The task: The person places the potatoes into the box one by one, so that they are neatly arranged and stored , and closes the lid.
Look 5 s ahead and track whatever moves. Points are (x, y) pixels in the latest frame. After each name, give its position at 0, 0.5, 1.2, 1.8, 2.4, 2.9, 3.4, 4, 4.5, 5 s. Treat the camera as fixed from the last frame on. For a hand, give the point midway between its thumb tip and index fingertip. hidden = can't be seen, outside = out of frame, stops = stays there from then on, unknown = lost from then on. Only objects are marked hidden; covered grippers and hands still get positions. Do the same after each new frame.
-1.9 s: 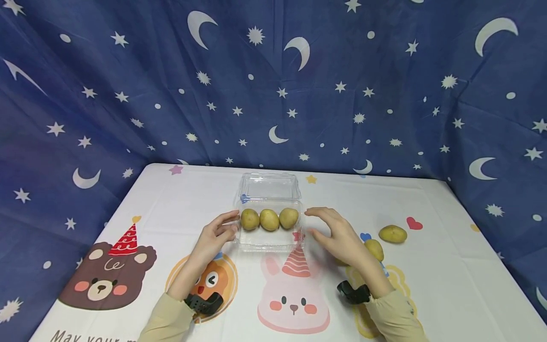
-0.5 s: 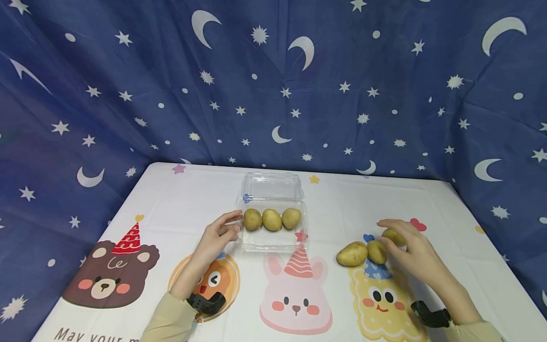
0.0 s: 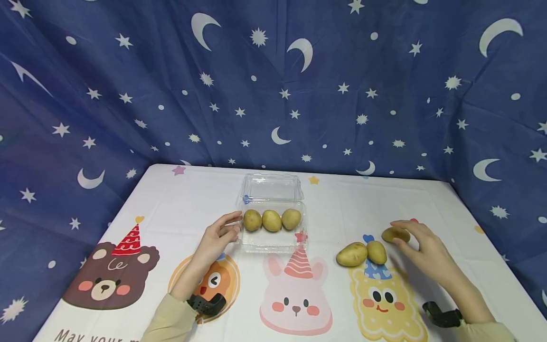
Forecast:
oval yellow potato: (396, 236) (396, 236) (395, 236) (395, 236) (396, 238) (393, 232) (381, 226) (359, 222) (337, 219) (312, 221)
right hand: (391, 232) (393, 233) (394, 235) (394, 236) (395, 238) (390, 233) (378, 227) (358, 222) (335, 221) (310, 222)

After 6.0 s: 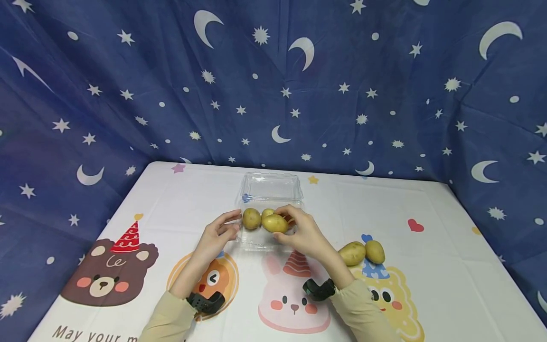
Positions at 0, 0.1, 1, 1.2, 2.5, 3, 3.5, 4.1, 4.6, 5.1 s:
oval yellow potato: (275, 223) (274, 223) (252, 231) stops
right hand: (273, 224) (271, 224) (251, 232) (250, 232) (258, 230) (270, 230) (295, 230) (332, 236) (355, 241) (366, 246)

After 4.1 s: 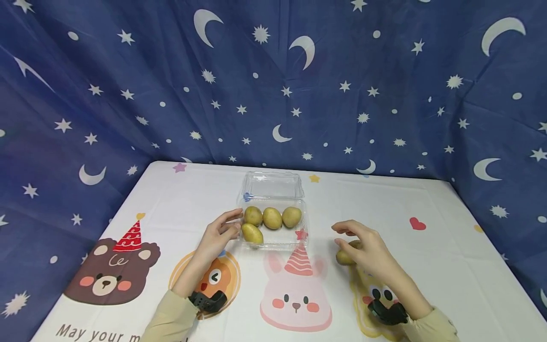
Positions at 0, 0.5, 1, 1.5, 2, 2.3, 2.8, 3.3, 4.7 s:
small round yellow potato: (376, 250) (376, 250) (376, 250) (377, 251) (377, 251) (377, 251) (377, 251) (378, 251) (351, 231)
right hand: (333, 235) (356, 240) (367, 245) (370, 250) (371, 250) (371, 250) (371, 251) (372, 251) (346, 232)

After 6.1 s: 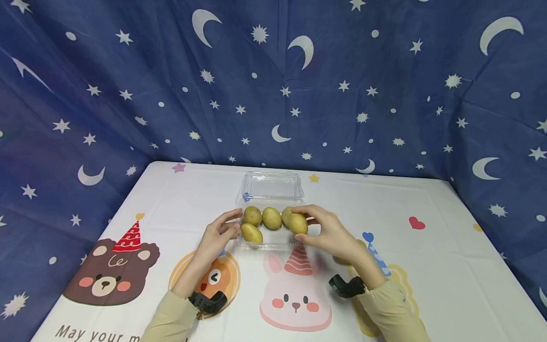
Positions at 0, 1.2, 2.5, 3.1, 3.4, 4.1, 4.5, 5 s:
small round yellow potato: (297, 224) (270, 230) (272, 234) stops
right hand: (293, 223) (265, 231) (269, 229) (281, 229) (289, 229) (316, 235) (329, 243) (339, 248)

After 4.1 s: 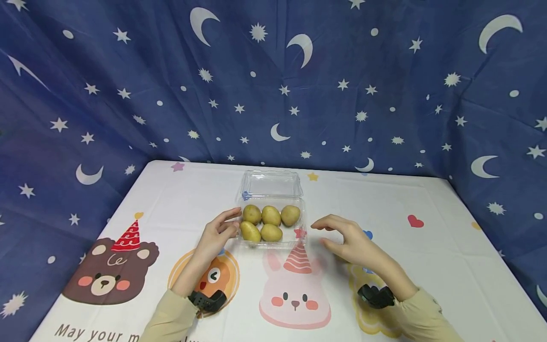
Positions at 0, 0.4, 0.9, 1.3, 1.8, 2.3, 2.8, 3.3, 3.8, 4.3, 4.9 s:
long yellow potato: (351, 249) (351, 249) (351, 249) (350, 251) (349, 251) (349, 252) (348, 250) (343, 242) (329, 235) (312, 227) (296, 223)
right hand: (314, 234) (328, 242) (338, 247) (341, 250) (343, 253) (343, 254) (342, 251) (335, 245) (323, 236) (306, 227) (290, 224)

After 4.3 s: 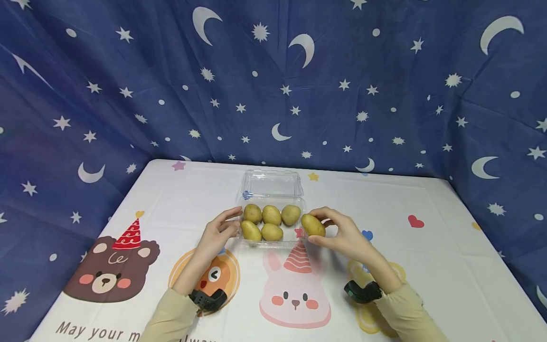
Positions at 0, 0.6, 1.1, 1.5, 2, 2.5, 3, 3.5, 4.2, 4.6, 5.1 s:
long yellow potato: (313, 226) (297, 222) (292, 226) stops
left hand: (240, 215) (240, 215) (240, 215) (240, 215) (240, 215) (240, 215) (236, 211) (232, 195) (239, 187) (240, 184) (240, 176)
right hand: (306, 227) (291, 223) (286, 226) (286, 226) (285, 224) (290, 222) (296, 215) (306, 199) (304, 192) (301, 190) (301, 186)

